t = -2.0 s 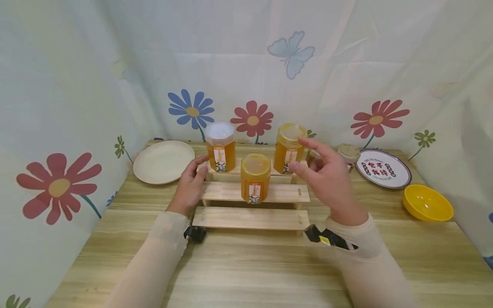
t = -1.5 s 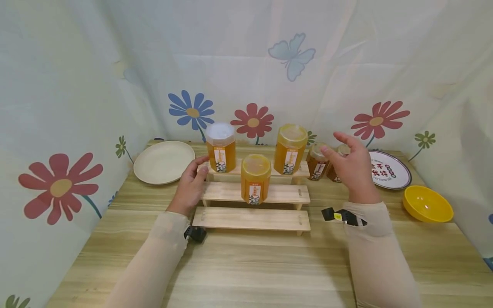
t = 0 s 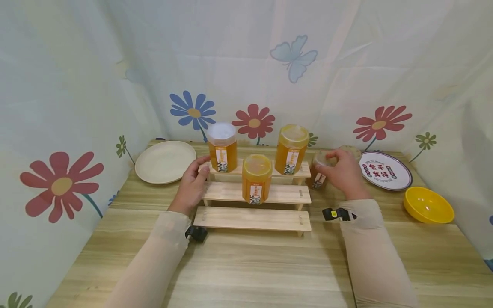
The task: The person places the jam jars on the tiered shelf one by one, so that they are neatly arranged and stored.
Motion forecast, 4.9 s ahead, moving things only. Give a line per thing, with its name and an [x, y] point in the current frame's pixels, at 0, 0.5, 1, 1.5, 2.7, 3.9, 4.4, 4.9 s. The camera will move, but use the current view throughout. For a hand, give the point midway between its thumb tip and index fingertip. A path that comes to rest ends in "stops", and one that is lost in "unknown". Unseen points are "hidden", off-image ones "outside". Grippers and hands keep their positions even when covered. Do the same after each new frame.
dark amber jam jar with label: [319, 171] [321, 173] [322, 175] [326, 180] [302, 207] [288, 210] [276, 211] [269, 214]
right hand: [314, 161] [315, 161] [315, 162] [315, 167] [291, 197] [286, 199] [273, 201] [265, 204]

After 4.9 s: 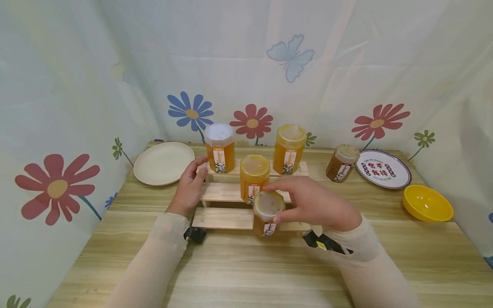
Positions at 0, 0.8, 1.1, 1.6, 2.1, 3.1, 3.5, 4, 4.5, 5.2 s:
dark amber jam jar with label: [267, 214] [258, 217] [251, 217] [241, 216] [232, 213] [221, 208] stops
right hand: [263, 204] [252, 208] [247, 208] [235, 205] [226, 202] [219, 194] [219, 194] [224, 197] [300, 155] [338, 140]

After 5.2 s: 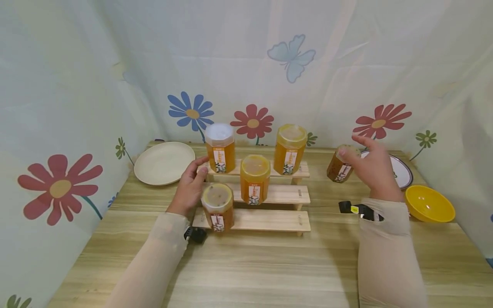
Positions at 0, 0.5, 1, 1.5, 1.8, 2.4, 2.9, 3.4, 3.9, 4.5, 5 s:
dark amber jam jar with label: [342, 164] [343, 164] [342, 164] [341, 168] [341, 169] [341, 170] [338, 172] [339, 181] [329, 195] [306, 210] [297, 211]
right hand: [339, 140] [341, 146] [339, 150] [339, 151] [338, 153] [336, 154] [331, 156] [328, 165] [318, 182] [295, 197] [291, 200]

